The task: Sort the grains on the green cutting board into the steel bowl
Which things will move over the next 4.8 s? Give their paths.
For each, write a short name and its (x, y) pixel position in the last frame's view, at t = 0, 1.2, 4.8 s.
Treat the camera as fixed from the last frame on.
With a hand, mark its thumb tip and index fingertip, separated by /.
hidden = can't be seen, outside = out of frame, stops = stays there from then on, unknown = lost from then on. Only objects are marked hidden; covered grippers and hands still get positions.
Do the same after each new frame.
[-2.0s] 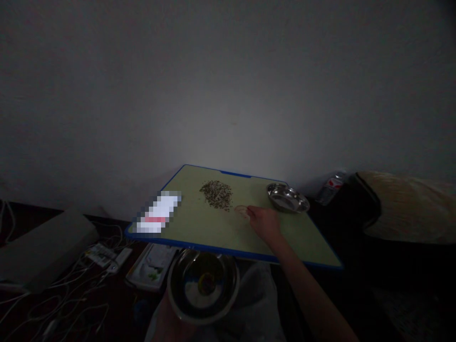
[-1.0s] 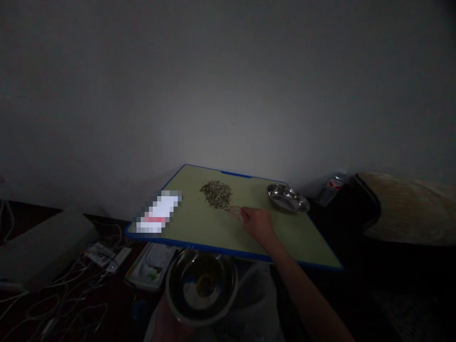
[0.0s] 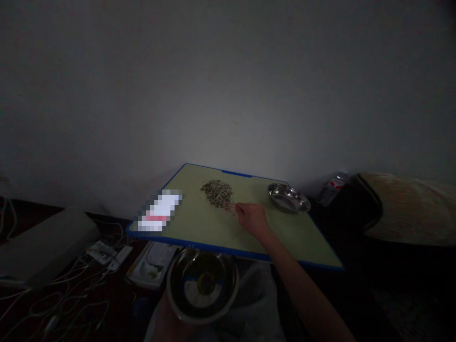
small clear plastic scoop: (231, 208) (227, 206) (232, 191)
left hand: (187, 282)/(189, 257) (202, 299)/(195, 259) (194, 284)/(191, 263)
right hand: (237, 208)/(237, 214) (230, 206)/(229, 207) (235, 190)/(230, 190)

